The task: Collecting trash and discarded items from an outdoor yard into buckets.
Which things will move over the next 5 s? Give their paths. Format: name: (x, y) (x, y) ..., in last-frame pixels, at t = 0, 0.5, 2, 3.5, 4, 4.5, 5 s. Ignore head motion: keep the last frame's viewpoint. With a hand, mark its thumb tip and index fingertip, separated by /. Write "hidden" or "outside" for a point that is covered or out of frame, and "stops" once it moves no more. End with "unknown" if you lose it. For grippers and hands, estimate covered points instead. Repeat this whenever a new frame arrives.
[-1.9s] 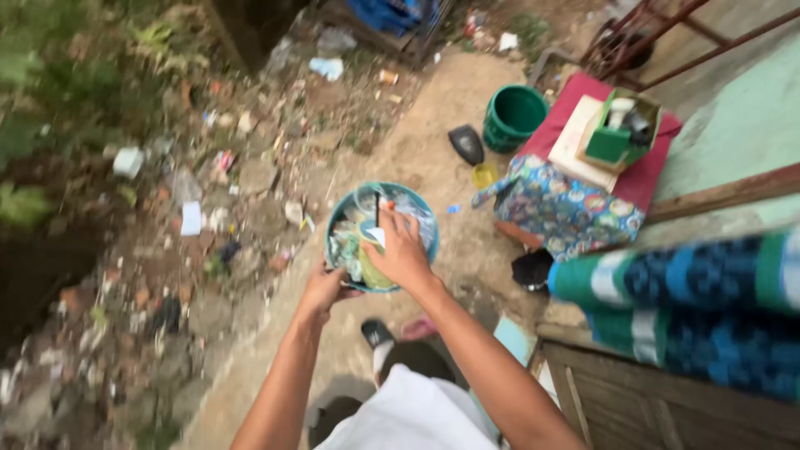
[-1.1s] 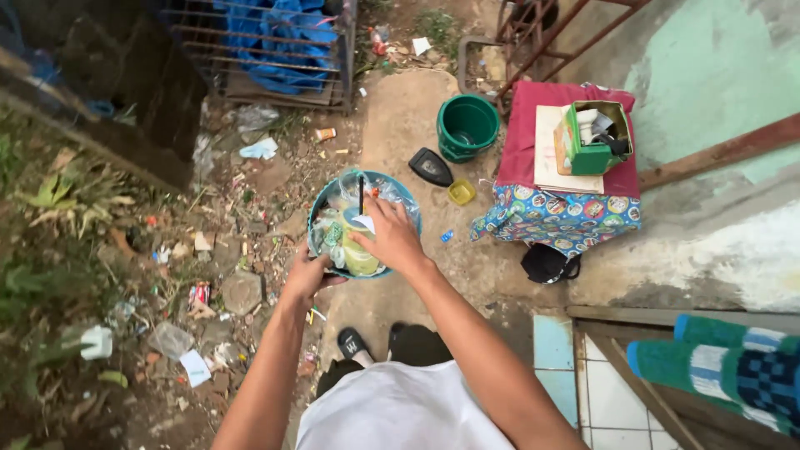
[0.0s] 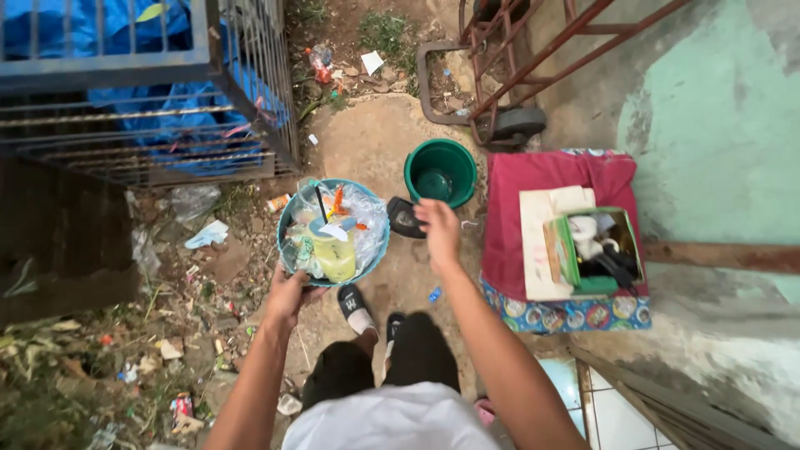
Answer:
blue plastic waste basket: (332, 233) (334, 189) outside outside outside outside outside
green plastic bucket: (440, 175) (440, 175) outside outside outside outside outside
left hand: (305, 272)/(301, 256) (320, 227)/(312, 214) outside outside outside outside outside
right hand: (430, 202)/(422, 202) (438, 220)/(432, 228) outside outside outside outside outside

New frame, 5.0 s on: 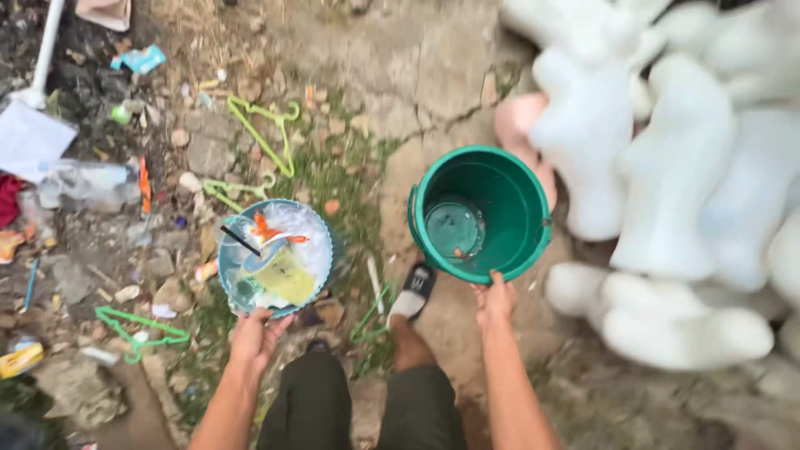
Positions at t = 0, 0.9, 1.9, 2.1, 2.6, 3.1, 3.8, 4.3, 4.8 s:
blue plastic waste basket: (275, 257) (323, 36) (338, 43) stops
green plastic bucket: (479, 215) (427, 4) outside stops
yellow plastic drink cup: (282, 273) (282, 273) (353, 54) (357, 52) (271, 82) hidden hidden hidden hidden
clear plastic cup: (240, 235) hidden hidden hidden hidden hidden (289, 13) outside outside
left hand: (269, 312)/(261, 295) (327, 77)/(313, 72) (318, 64)/(287, 51) (333, 32)/(312, 29) (245, 52)/(239, 64) (167, 15)/(144, 12) (292, 25)/(287, 19) outside (349, 6)/outside
right hand: (494, 266)/(494, 271) (452, 45)/(450, 50) (340, 12)/(335, 4) outside (313, 4)/outside (336, 33)/(337, 31) (337, 29)/outside (340, 19)/outside outside

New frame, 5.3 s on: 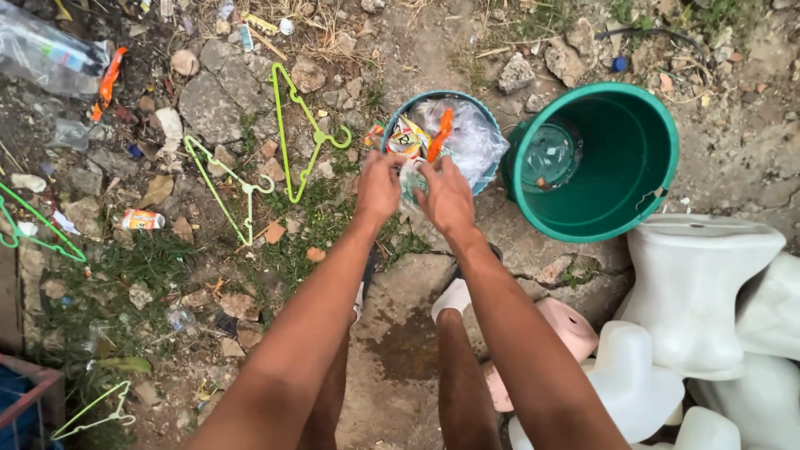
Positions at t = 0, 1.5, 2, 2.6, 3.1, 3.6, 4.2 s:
blue plastic waste basket: (440, 145) (440, 145) (440, 145) (440, 145) (446, 151) (451, 126) (214, 65)
orange and white Rio cup: (406, 139) (392, 157) (471, 181) (551, 157) stops
left hand: (395, 173)/(405, 157) (367, 145)/(370, 141) (448, 161)/(449, 153) (415, 175)/(419, 161) (410, 187)/(411, 159) (424, 191)/(428, 184) (154, 103)/(156, 86)
right hand: (413, 195)/(418, 162) (452, 171)/(491, 135) (456, 209)/(482, 171) (438, 203)/(465, 149) (480, 195)/(498, 155) (476, 228)/(482, 204) (425, 165)/(416, 173)

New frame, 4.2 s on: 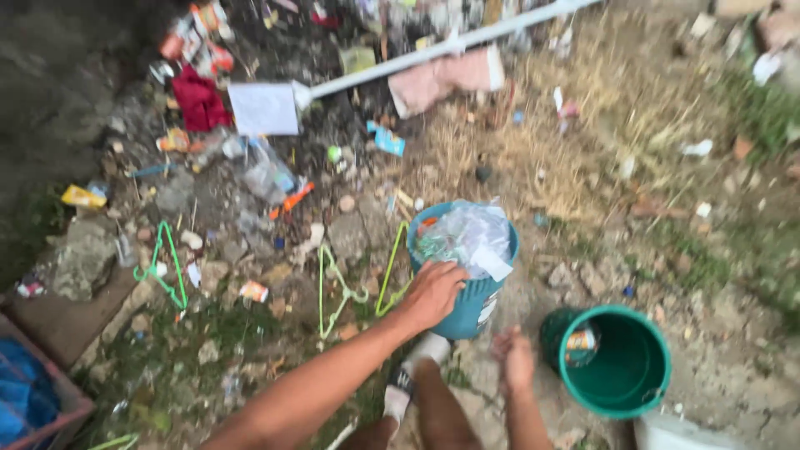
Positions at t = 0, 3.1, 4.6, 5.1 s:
blue plastic waste basket: (462, 265) outside (523, 206) (550, 204)
right hand: (517, 329)/(505, 330) outside (518, 248)/(511, 247) (562, 247)/(555, 246)

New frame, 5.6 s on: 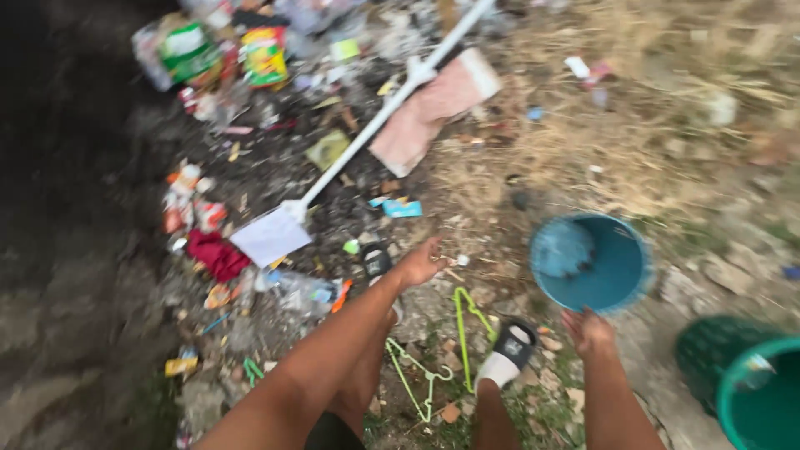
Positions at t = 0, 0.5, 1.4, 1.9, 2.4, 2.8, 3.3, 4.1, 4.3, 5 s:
blue plastic waste basket: (590, 262) (554, 246) stops
orange and white drink cup: (186, 177) (186, 177) (186, 177) (186, 177) (186, 177) (186, 177) (198, 173) (213, 124) (193, 128) (280, 75)
small clear bottle with gray cap: (264, 105) (264, 105) (264, 105) (265, 100) (277, 123) (305, 126) (315, 127) (350, 131) (333, 89) (330, 97)
transparent plastic cup: (299, 50) (299, 50) (299, 50) (299, 50) (299, 50) (299, 50) (299, 50) (299, 50) (299, 50) (319, 86)
left hand: (449, 261)/(441, 236) (381, 250)/(381, 239) (272, 224)/(274, 222) (280, 108)/(279, 98) (295, 148)/(274, 138) (245, 166)/(233, 156) (198, 173)/(191, 165) (223, 125)/(211, 121) (199, 132)/(180, 133) (283, 81)/(271, 68)
right hand: (587, 305)/(578, 304) (555, 289)/(552, 293) (346, 201)/(350, 210) (321, 159)/(323, 163) (282, 116)/(288, 125) (310, 125)/(314, 123) (323, 130)/(323, 126) (354, 136)/(357, 136) (326, 88)/(332, 82) (321, 95)/(328, 90)

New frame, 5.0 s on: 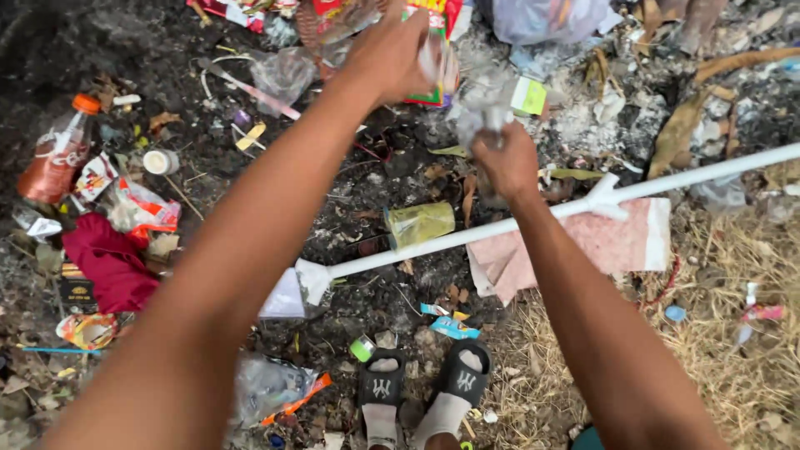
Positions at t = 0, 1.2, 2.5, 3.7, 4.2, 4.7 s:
orange and white drink cup: (431, 63) (523, 148) outside outside hidden hidden
small clear bottle with gray cap: (492, 156) (616, 260) outside hidden hidden hidden
transparent plastic cup: (476, 119) (610, 221) outside hidden hidden hidden
clear water bottle with blue cap: (272, 387) (272, 387) (272, 387) (272, 387) (272, 387) (263, 375)
left hand: (432, 77)/(419, 36) (509, 167)/(523, 127) outside outside (238, 370)/(240, 366) (235, 360)/(247, 340)
right hand: (477, 140)/(485, 134) (602, 246)/(601, 238) outside outside outside (316, 447)/(309, 440)

